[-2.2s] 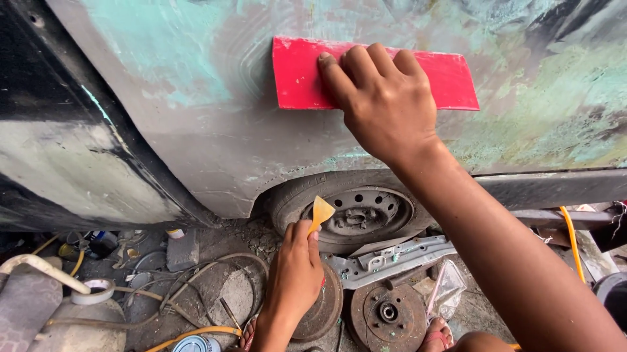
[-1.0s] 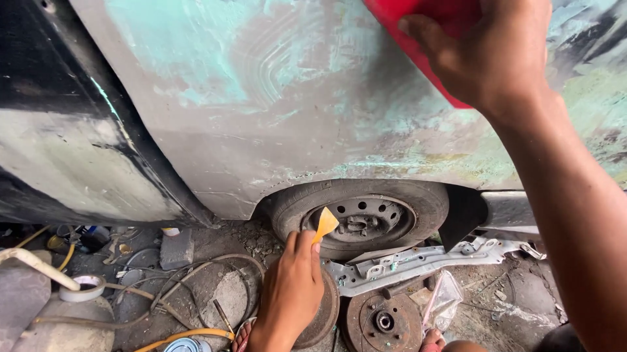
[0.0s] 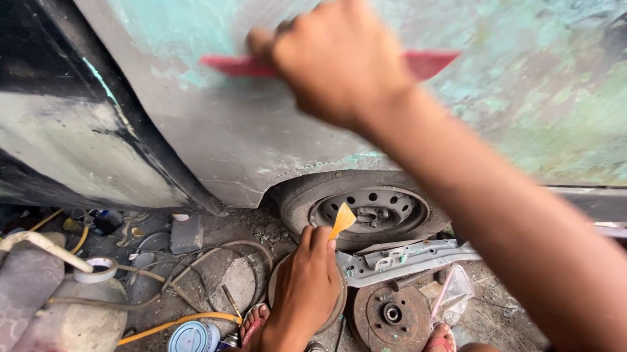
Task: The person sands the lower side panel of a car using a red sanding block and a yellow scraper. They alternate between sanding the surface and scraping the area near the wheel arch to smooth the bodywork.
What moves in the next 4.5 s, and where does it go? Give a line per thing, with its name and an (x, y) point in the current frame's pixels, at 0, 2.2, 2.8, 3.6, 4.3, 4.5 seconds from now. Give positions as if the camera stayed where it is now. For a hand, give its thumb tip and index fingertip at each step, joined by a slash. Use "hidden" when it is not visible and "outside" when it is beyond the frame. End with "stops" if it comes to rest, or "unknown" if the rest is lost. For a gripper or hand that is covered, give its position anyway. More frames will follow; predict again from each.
red rectangular plastic spreader: (331, 65) hidden (372, 155) (440, 241) (408, 250) (405, 253)
small yellow scraper: (343, 220) (370, 226) (348, 213) (394, 231) (372, 229) (369, 226)
left hand: (329, 245)/(330, 247) (355, 251)/(355, 238) (338, 233)/(338, 229) (383, 245)/(382, 259) (362, 243)/(365, 261) (359, 241)/(363, 260)

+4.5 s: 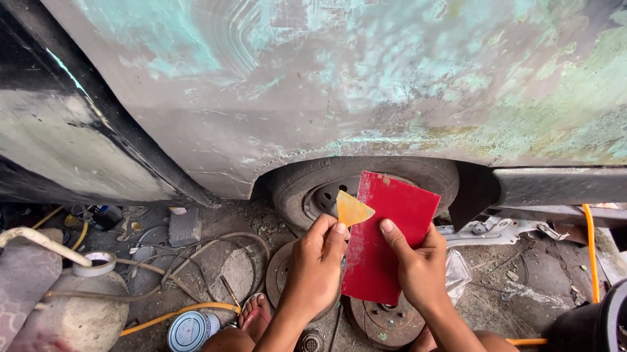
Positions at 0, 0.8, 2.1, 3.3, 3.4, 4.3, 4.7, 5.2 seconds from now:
red rectangular plastic spreader: (388, 237) (391, 243) (436, 219) (401, 243) (396, 249) (419, 249) (419, 248) (381, 232)
small yellow scraper: (350, 211) (322, 190) (383, 263) (352, 226) (368, 233) (374, 233) (347, 211) (329, 205)
left hand: (340, 226)/(344, 245) (311, 209)/(323, 218) (377, 291)/(392, 296) (334, 240)/(345, 248) (349, 243)/(352, 249) (361, 242)/(357, 243) (333, 229)/(341, 240) (323, 223)/(339, 237)
right hand: (387, 225)/(390, 218) (383, 228)/(386, 224) (426, 214)/(433, 211) (412, 216)/(411, 210) (407, 219)/(406, 213) (422, 226)/(421, 219) (428, 224)/(425, 219) (402, 245)/(379, 220)

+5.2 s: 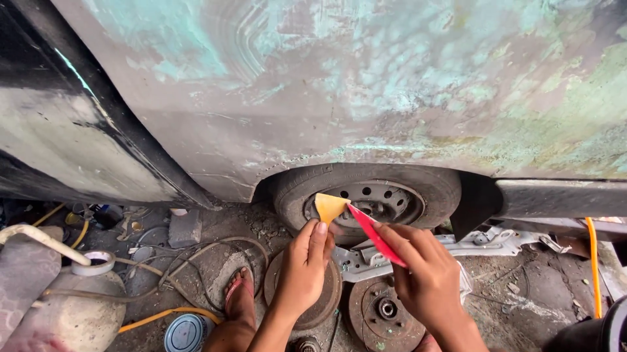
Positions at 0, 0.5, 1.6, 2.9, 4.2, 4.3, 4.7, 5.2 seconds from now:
red rectangular plastic spreader: (380, 238) (379, 254) (389, 252) outside outside outside (409, 68) (395, 201)
small yellow scraper: (329, 209) (323, 208) (329, 210) (327, 210) (321, 217) (320, 217) (319, 215) (266, 195)
left hand: (322, 227)/(338, 242) (322, 231)/(338, 239) (329, 231)/(343, 236) (330, 225)/(338, 237) (326, 233)/(332, 244) (324, 233)/(331, 244) (322, 230)/(328, 243) (272, 217)/(280, 215)
right hand: (401, 252)/(379, 225) (376, 268)/(339, 238) (379, 262)/(348, 232) outside outside outside (367, 53)/(349, 36) (391, 193)/(363, 176)

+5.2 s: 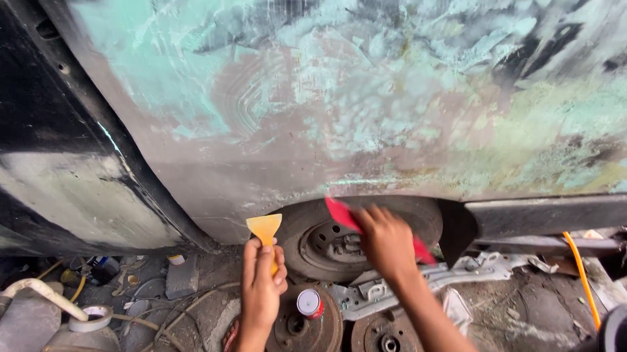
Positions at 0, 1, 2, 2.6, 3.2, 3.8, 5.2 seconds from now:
red rectangular plastic spreader: (377, 229) (385, 232) (373, 244) (370, 244) (376, 245) (373, 247) (385, 232)
small yellow scraper: (265, 231) (291, 106) (296, 102) (296, 101) (299, 98) (301, 93) (317, 234)
left hand: (270, 250)/(277, 248) (288, 109)/(301, 135) (293, 103)/(308, 130) (293, 102)/(307, 129) (295, 100)/(310, 126) (297, 95)/(308, 125) (310, 237)/(315, 267)
right hand: (373, 222)/(348, 209) (386, 239)/(383, 238) (370, 246)/(366, 243) (370, 248)/(367, 245) (372, 249)/(371, 246) (370, 250)/(366, 247) (386, 239)/(383, 229)

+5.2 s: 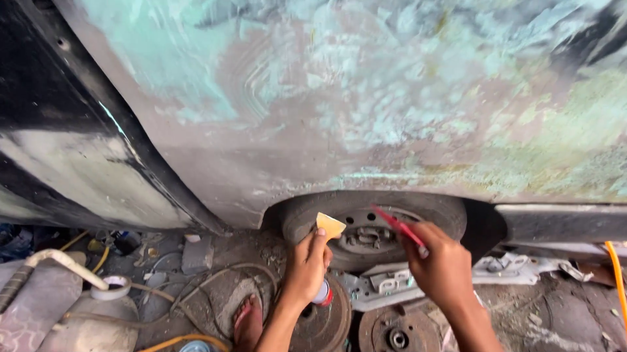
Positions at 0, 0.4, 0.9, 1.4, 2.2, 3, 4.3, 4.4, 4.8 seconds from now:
red rectangular plastic spreader: (404, 231) (408, 240) (399, 267) (389, 269) (402, 247) (382, 260) (422, 286) (419, 257) (368, 251)
small yellow scraper: (328, 228) (331, 231) (336, 242) (349, 251) (330, 239) (333, 240) (359, 252) (344, 241) (353, 253)
left hand: (321, 230)/(324, 262) (325, 250)/(331, 246) (320, 256)/(347, 259) (338, 261)/(350, 256) (316, 249)/(335, 256) (323, 250)/(339, 265) (349, 263)/(349, 257) (333, 254)/(345, 268) (351, 259)/(361, 269)
right hand: (404, 239)/(401, 227) (403, 227)/(405, 225) (408, 233)/(406, 232) (396, 240)/(395, 234) (403, 239)/(401, 231) (375, 256)/(370, 249) (417, 235)/(409, 241) (430, 228)/(428, 225) (372, 256)/(358, 239)

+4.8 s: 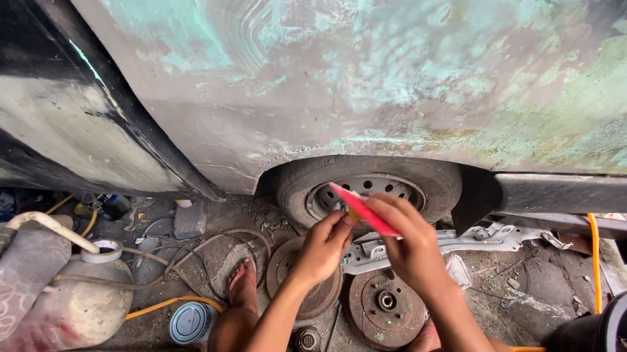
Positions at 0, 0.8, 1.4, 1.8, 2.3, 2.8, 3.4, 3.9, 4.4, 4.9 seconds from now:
red rectangular plastic spreader: (368, 212) (431, 198) outside outside (397, 136) (405, 104) (421, 49) (418, 108) outside (385, 204)
small yellow scraper: (351, 216) (324, 179) (329, 188) (327, 186) (325, 186) (333, 185) (336, 188) (340, 190) (331, 181) (313, 174)
left hand: (348, 222)/(358, 232) (313, 191)/(330, 194) (320, 198)/(335, 203) (321, 198)/(337, 204) (321, 201)/(333, 205) (327, 198)/(341, 204) (333, 205)/(345, 207) (335, 208)/(346, 212) (329, 197)/(341, 201) (303, 192)/(320, 196)
right hand: (373, 218)/(359, 200) (425, 198)/(437, 191) outside outside (371, 128)/(352, 119) unknown

